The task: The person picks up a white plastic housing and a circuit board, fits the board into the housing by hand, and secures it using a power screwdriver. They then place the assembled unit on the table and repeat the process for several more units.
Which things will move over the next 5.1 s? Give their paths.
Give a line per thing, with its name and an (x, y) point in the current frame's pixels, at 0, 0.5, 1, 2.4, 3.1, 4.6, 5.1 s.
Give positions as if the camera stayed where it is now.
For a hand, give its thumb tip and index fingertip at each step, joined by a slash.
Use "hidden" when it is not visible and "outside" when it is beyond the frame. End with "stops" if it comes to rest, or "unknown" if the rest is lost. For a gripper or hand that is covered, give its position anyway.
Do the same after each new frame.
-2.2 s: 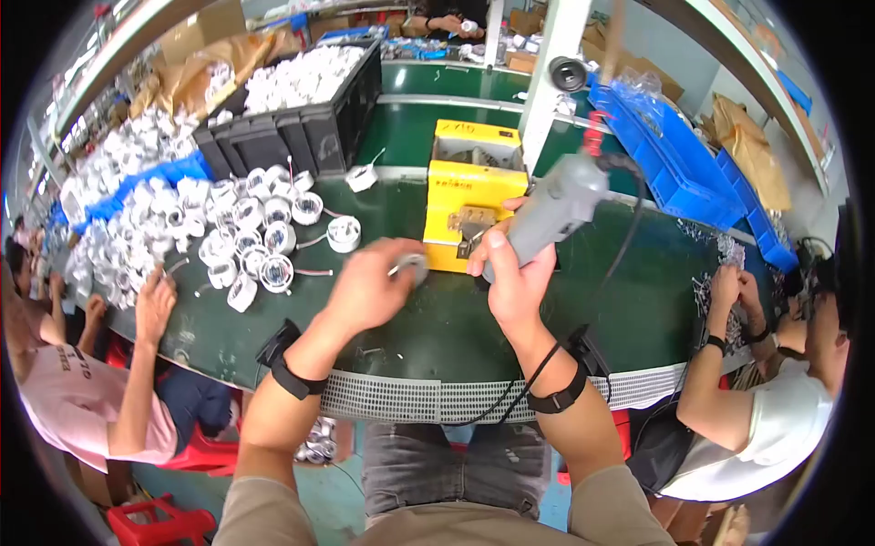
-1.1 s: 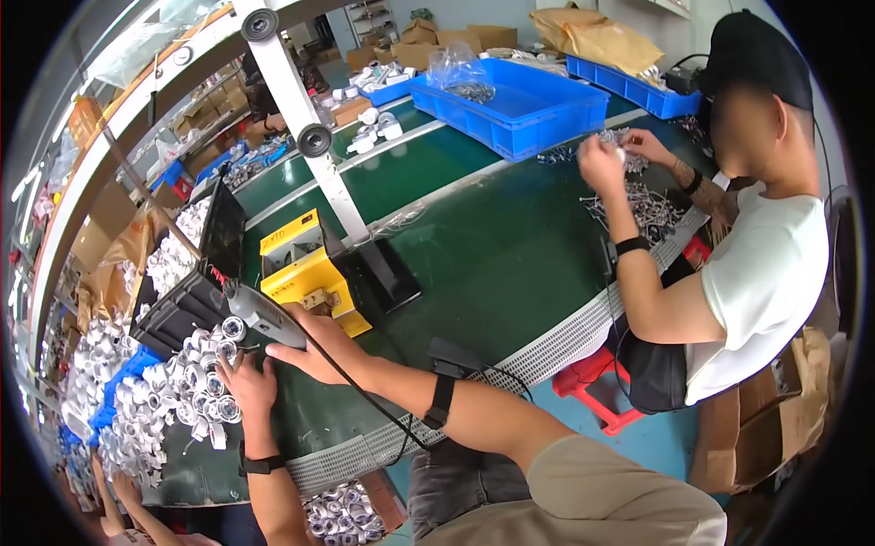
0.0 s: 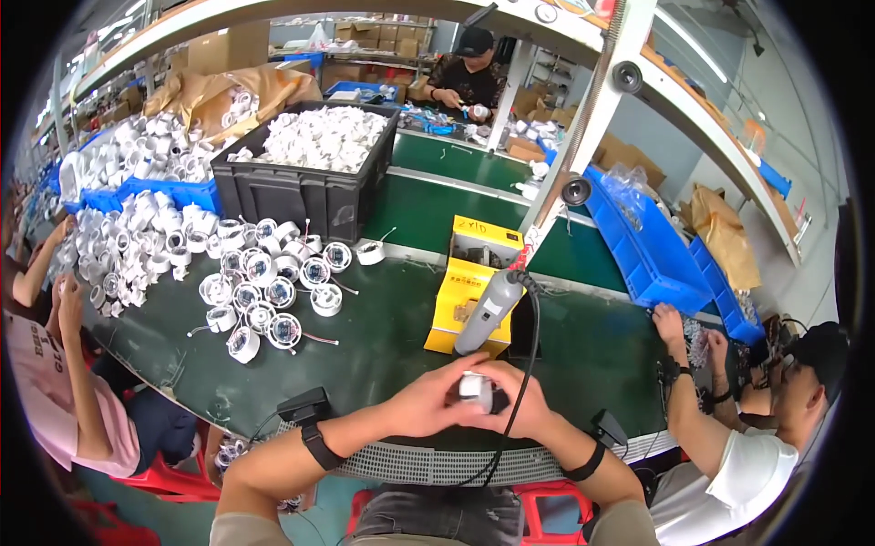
gray power screwdriver: (489, 311) (489, 311) (489, 311) (489, 311) (486, 312) (551, 266) (544, 319)
white round plastic housing: (474, 390) (466, 383) (450, 394) (477, 384) (456, 392) (448, 380) (449, 379)
small blue wired circuit board: hidden (501, 405) (497, 409) (480, 385) (456, 391) (450, 381) (450, 379)
left hand: (479, 406)/(484, 354) (476, 408)/(477, 368) (445, 349)/(473, 384) (468, 390)/(476, 345) (463, 393)/(476, 376) (453, 377)/(461, 369) (452, 373)/(458, 367)
right hand: (462, 420)/(474, 370) (495, 391)/(485, 384) (475, 409)/(486, 405) (479, 389)/(491, 363) (454, 346)/(494, 294) (535, 253)/(523, 255) (538, 318)/(511, 303)

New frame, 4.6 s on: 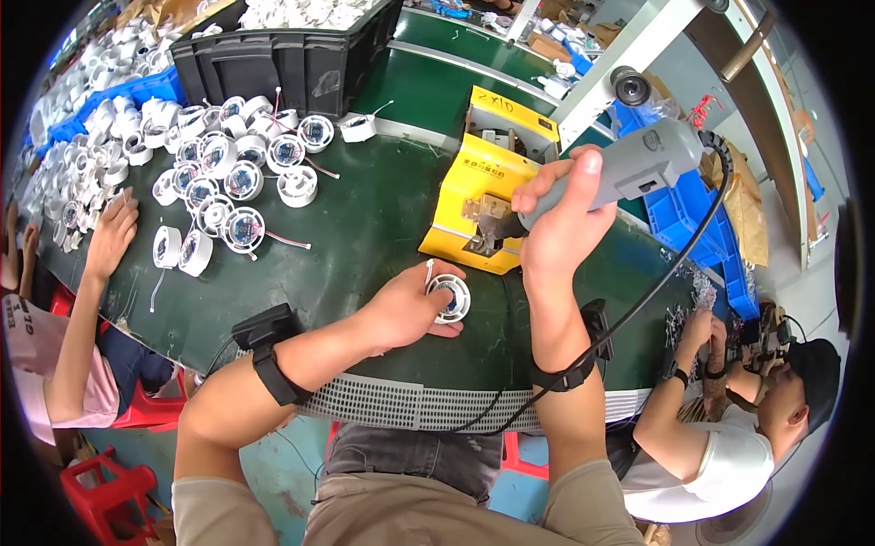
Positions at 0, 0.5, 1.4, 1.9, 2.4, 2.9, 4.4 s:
gray power screwdriver: (612, 175) (591, 244) (581, 243) (458, 169) stops
white round plastic housing: (446, 298) (447, 296) (446, 292) (358, 227) (265, 158) stops
white round plastic housing: hidden hidden hidden (632, 247) (572, 277) (467, 311) (454, 307)
small blue wired circuit board: hidden hidden hidden (655, 257) (592, 282) (489, 317) hidden
left hand: (451, 293)/(462, 282) (451, 289)/(458, 280) (452, 285)/(457, 276) (320, 193)/(291, 129) (470, 345)/(470, 327) (461, 341)/(474, 279) (451, 274)/(470, 278)
right hand: (593, 152)/(568, 152) (592, 245)/(548, 213) (561, 253)/(528, 216) (600, 229)/(634, 221) (552, 289)/(577, 255) (493, 288)/(491, 258) (468, 312)/(476, 310)

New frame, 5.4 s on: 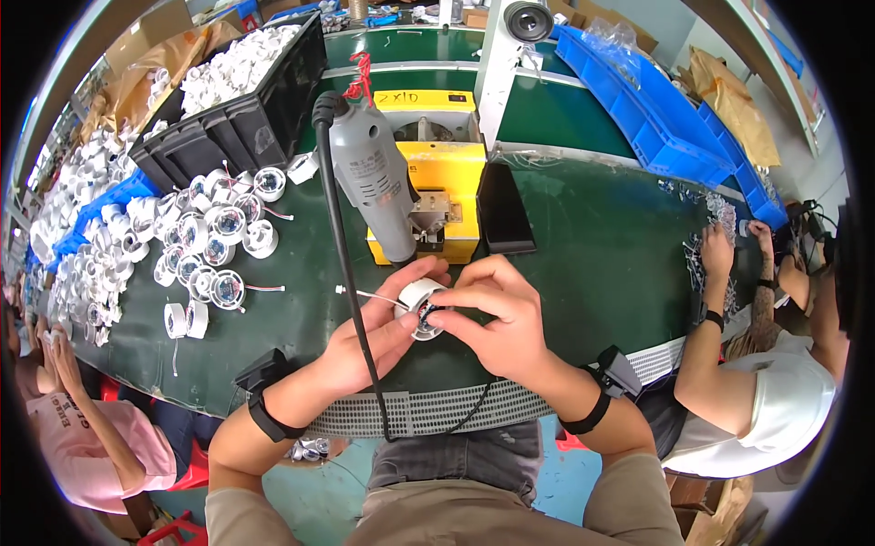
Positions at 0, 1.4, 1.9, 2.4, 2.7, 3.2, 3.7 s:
gray power screwdriver: (373, 180) (507, 128) (498, 129) (471, 173) (452, 205) (418, 217) (442, 215)
white round plastic housing: (421, 308) (433, 299) (434, 296) (427, 291) (424, 288) (421, 287) (345, 257)
small blue wired circuit board: (428, 315) (427, 299) (429, 298) (422, 291) (421, 289) (416, 289) hidden
left hand: (413, 312)/(434, 259) (424, 297)/(431, 275) (421, 293)/(429, 276) (416, 288)/(424, 273) (414, 283)/(423, 270) (409, 282)/(421, 274) (330, 259)/(332, 232)
right hand: (440, 317)/(441, 297) (524, 126)/(496, 110) (520, 134)/(492, 104) unknown

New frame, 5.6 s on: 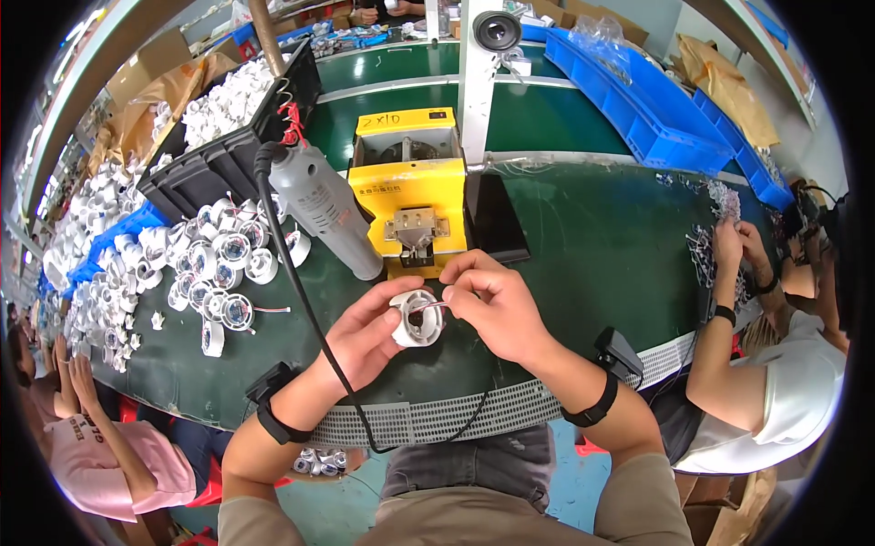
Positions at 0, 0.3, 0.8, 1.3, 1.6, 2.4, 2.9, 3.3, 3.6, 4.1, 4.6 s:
gray power screwdriver: (325, 209) (325, 209) (325, 209) (325, 209) (325, 209) (334, 205) (429, 143) (421, 145) (411, 150) (387, 218) (347, 258)
white round plastic housing: (416, 318) (411, 312) (418, 316) (414, 309) (418, 308) (446, 311) (452, 311) (457, 313) (460, 310) (454, 304) (453, 303)
small blue wired circuit board: hidden hidden (479, 292) (441, 308) (419, 317) (425, 316) (425, 314) (426, 315) (429, 315) (425, 311) (421, 311)
left hand: (392, 308)/(417, 280) (381, 294)/(416, 275) (383, 296)/(418, 280) (381, 306)/(398, 267) (397, 314)/(413, 263) (420, 313)/(433, 289) (419, 309)/(428, 289) (419, 307)/(429, 290) (420, 307)/(429, 291) (418, 301)/(427, 289) (415, 297)/(427, 289)
right hand: (444, 302)/(456, 306) (435, 327)/(450, 323) (459, 308)/(456, 286) (450, 319)/(448, 308) (433, 322)/(424, 302) (398, 246)/(409, 192) (452, 148)/(479, 102) (446, 149)/(469, 111) (441, 150)/(461, 116) (443, 210)/(461, 171) (416, 252)/(434, 204)

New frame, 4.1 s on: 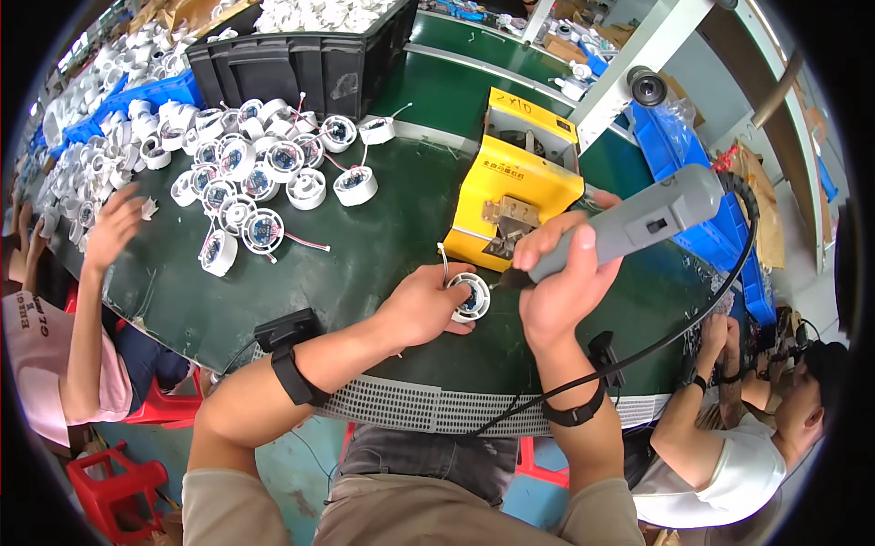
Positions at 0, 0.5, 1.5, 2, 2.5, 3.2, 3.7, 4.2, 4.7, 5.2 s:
gray power screwdriver: (622, 227) (597, 244) (583, 229) (507, 198) (508, 197) (497, 200) (455, 186) (429, 193) (440, 192) (442, 192)
white round plastic housing: (466, 296) (466, 295) (335, 185) hidden hidden hidden hidden hidden hidden hidden
left hand: (469, 286)/(474, 277) (470, 282)/(475, 277) (371, 230)/(362, 184) (351, 211)/(351, 171) (356, 199)/(343, 163) (376, 150)/(371, 119) (348, 168)/(346, 137) (423, 252)/(430, 237) (426, 253)/(439, 239) (413, 245)/(430, 228)
right hand: (582, 222)/(594, 193) (548, 249)/(561, 210) (516, 254)/(547, 216) (486, 254)/(535, 200) (476, 249)/(496, 216) (481, 252)/(512, 214) (456, 242)/(489, 200) (442, 257)/(465, 204) (451, 258)/(469, 206) (445, 249)/(475, 200)

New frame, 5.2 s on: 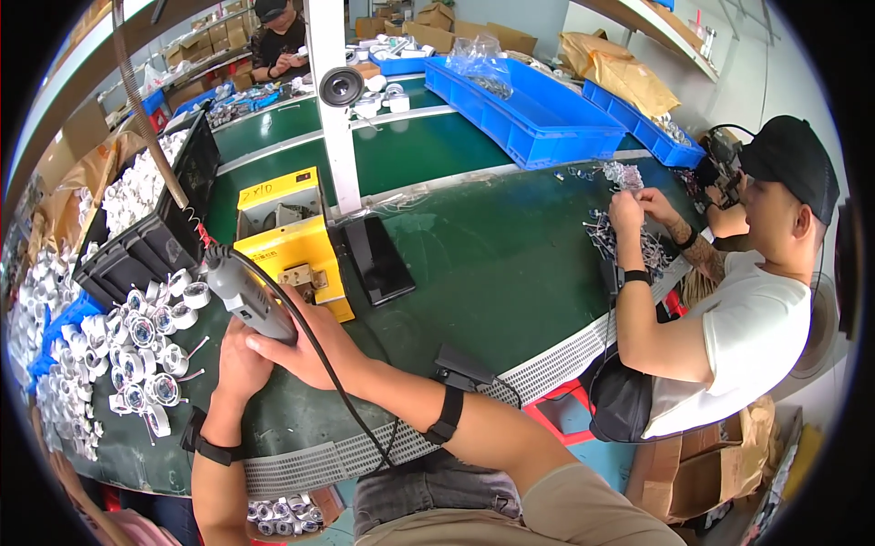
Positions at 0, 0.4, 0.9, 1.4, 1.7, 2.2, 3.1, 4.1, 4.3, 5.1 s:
gray power screwdriver: (249, 296) (240, 294) (262, 283) (255, 285) (252, 279) (251, 280) (229, 283) stops
white round plastic housing: hidden hidden hidden hidden hidden hidden (441, 202) (368, 335) (363, 354) (349, 355)
left hand: (272, 340)/(277, 320) (267, 344)/(270, 324) (259, 337)/(261, 319) (259, 337)/(261, 318) (259, 335)/(260, 319) (257, 339)/(259, 315) (266, 336)/(266, 332) (327, 339)/(368, 330) (331, 351)/(365, 342) (326, 371)/(347, 335)
right hand: (252, 344)/(265, 290) (249, 345)/(258, 289) (257, 326)/(271, 277) (255, 331)/(265, 279) (255, 328)/(264, 274) (255, 331)/(263, 278) (442, 182)/(481, 151) (340, 361)/(331, 321) (348, 370)/(325, 310) (368, 343)/(357, 335)

